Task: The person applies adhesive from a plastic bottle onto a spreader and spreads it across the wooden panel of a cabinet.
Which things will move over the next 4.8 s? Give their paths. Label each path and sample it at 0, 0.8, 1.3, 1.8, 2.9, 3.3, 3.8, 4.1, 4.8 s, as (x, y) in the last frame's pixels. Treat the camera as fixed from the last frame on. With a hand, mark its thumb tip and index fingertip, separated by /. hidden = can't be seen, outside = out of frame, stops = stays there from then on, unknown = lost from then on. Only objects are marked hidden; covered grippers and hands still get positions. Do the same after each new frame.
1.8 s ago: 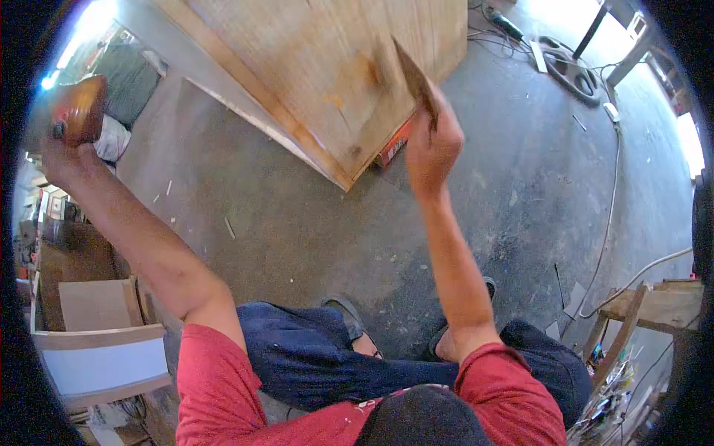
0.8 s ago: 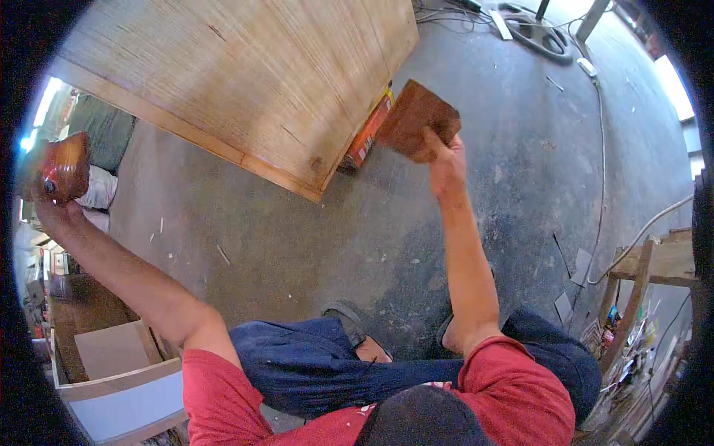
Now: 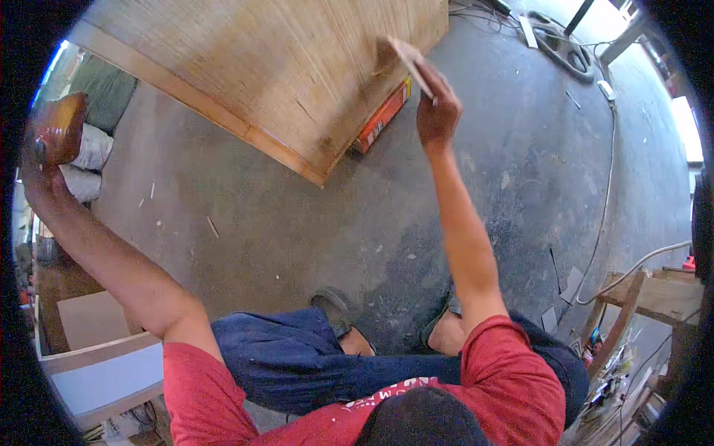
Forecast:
plastic bottle of amber adhesive: (56, 130) (52, 129) (40, 147) (50, 139) (50, 143) (59, 141) (73, 118) (75, 119) (78, 110)
flat brown rectangular spreader: (412, 68) (439, 65) hidden hidden hidden outside (385, 112) (409, 69) (305, 195)
right hand: (420, 82)/(419, 64) (445, 79)/(445, 66) unknown

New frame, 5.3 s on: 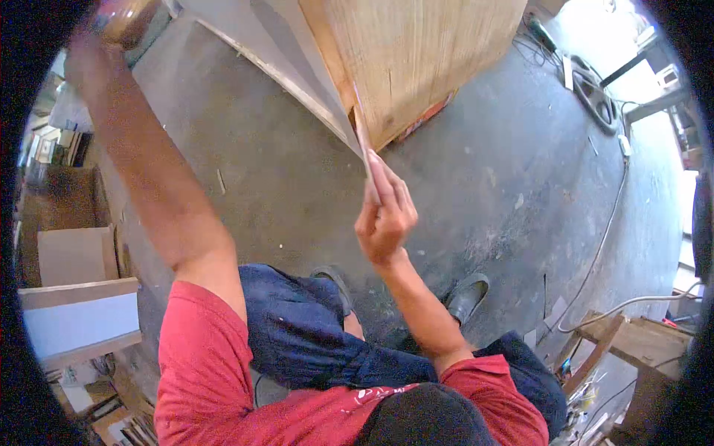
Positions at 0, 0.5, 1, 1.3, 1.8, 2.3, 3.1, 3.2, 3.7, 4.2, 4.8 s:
plastic bottle of amber adhesive: (121, 18) (125, 27) (102, 23) (99, 25) (87, 36) (102, 23) (111, 23) (108, 24) (116, 32) (122, 39) (120, 39)
flat brown rectangular spreader: (365, 151) (366, 99) (296, 88) (233, 43) hidden hidden hidden hidden (513, 6) (513, 6) (503, 68)
right hand: (373, 186)/(373, 157) (357, 146)/(364, 108) (312, 140)/(307, 80) (290, 96)/(270, 12) unknown

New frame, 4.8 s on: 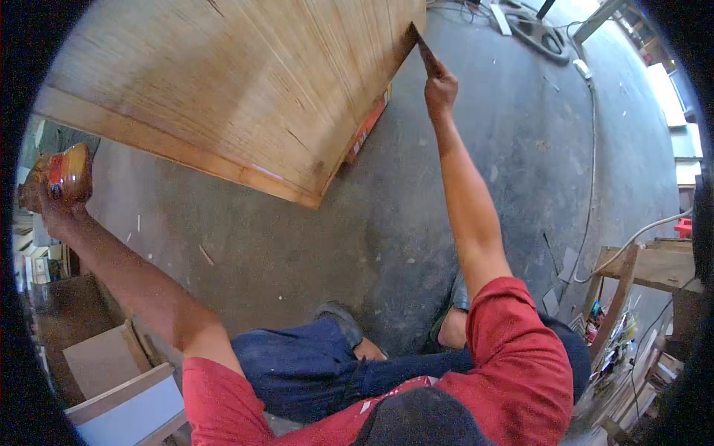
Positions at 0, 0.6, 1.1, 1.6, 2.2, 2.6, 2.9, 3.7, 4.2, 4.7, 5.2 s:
plastic bottle of amber adhesive: (60, 178) (60, 142) (46, 168) (53, 163) (54, 162) (54, 156) (56, 150) (54, 158) (48, 180) (48, 253) outside
flat brown rectangular spreader: (424, 49) (361, 202) (383, 149) (369, 134) (401, 126) (362, 151) (378, 167) (439, 98) (441, 36) outside hidden
left hand: (44, 178)/(45, 181) (38, 143)/(44, 139) unknown
right hand: (432, 68)/(428, 50) (369, 219)/(368, 206) (392, 149)/(388, 146) (378, 126)/(377, 138) (401, 138)/(399, 135) (363, 169)/(366, 156) (378, 185)/(379, 170) (444, 110)/(444, 100) (444, 33)/(443, 39) outside unknown

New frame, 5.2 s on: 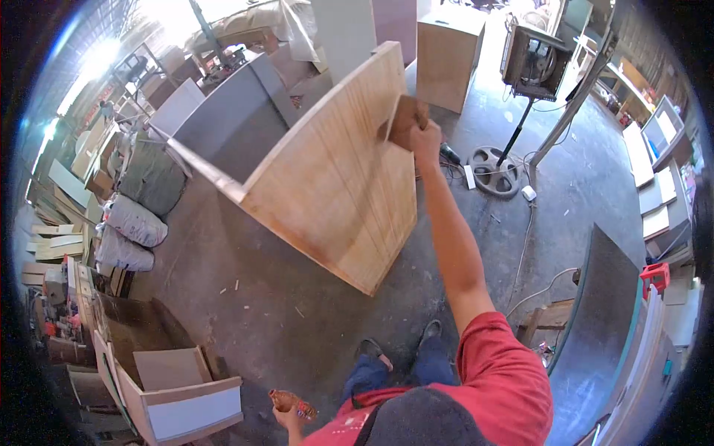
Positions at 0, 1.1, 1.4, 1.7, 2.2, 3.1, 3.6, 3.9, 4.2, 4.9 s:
plastic bottle of amber adhesive: (292, 405) (255, 344) (248, 361) (242, 371) (276, 356) (443, 250) (399, 193) (400, 168) (425, 135) (352, 198)
flat brown rectangular spreader: (406, 123) (285, 240) (295, 262) (300, 275) (395, 302) (480, 249) (456, 205) (454, 176) (464, 125) (405, 61)
left hand: (296, 403)/(276, 401) (260, 347)/(239, 340) (252, 364)/(233, 353) (242, 371)/(226, 361) (278, 362)/(267, 324) (468, 250)/(437, 217) (415, 191)/(398, 168) (412, 164)/(394, 146) (433, 139)/(409, 117) (371, 208)/(309, 178)
right hand: (412, 118)/(414, 120) (295, 257)/(278, 229) (296, 262)/(283, 242) (302, 271)/(300, 255) (410, 310)/(410, 294) (489, 268)/(485, 257) (464, 220)/(459, 212) (462, 191)/(457, 177) (482, 141)/(473, 120) (410, 85)/(413, 59)

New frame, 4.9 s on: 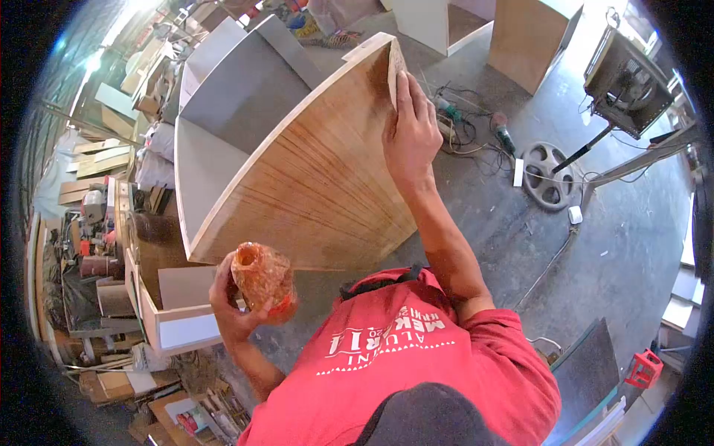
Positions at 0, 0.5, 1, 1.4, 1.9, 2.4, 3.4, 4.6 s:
plastic bottle of amber adhesive: (264, 281) (259, 276) (271, 270) (278, 271) (280, 271) (275, 275) (281, 270) (290, 271)
flat brown rectangular spreader: (396, 74) (419, 72) (390, 77) (372, 95) (402, 91) (419, 101) (410, 127) (313, 130)
left hand: (272, 301)/(234, 251) (267, 301)/(234, 247) (275, 292)/(246, 242) (286, 291)/(247, 241) (289, 290)/(251, 243) (282, 295)/(249, 250) (287, 287)/(255, 242) (299, 289)/(272, 249)
right hand: (400, 110)/(405, 73) (419, 95)/(426, 66) (395, 100)/(395, 70) (392, 140)/(387, 111) (400, 128)/(411, 90) (417, 129)/(425, 99) (427, 149)/(412, 127) (330, 165)/(328, 134)

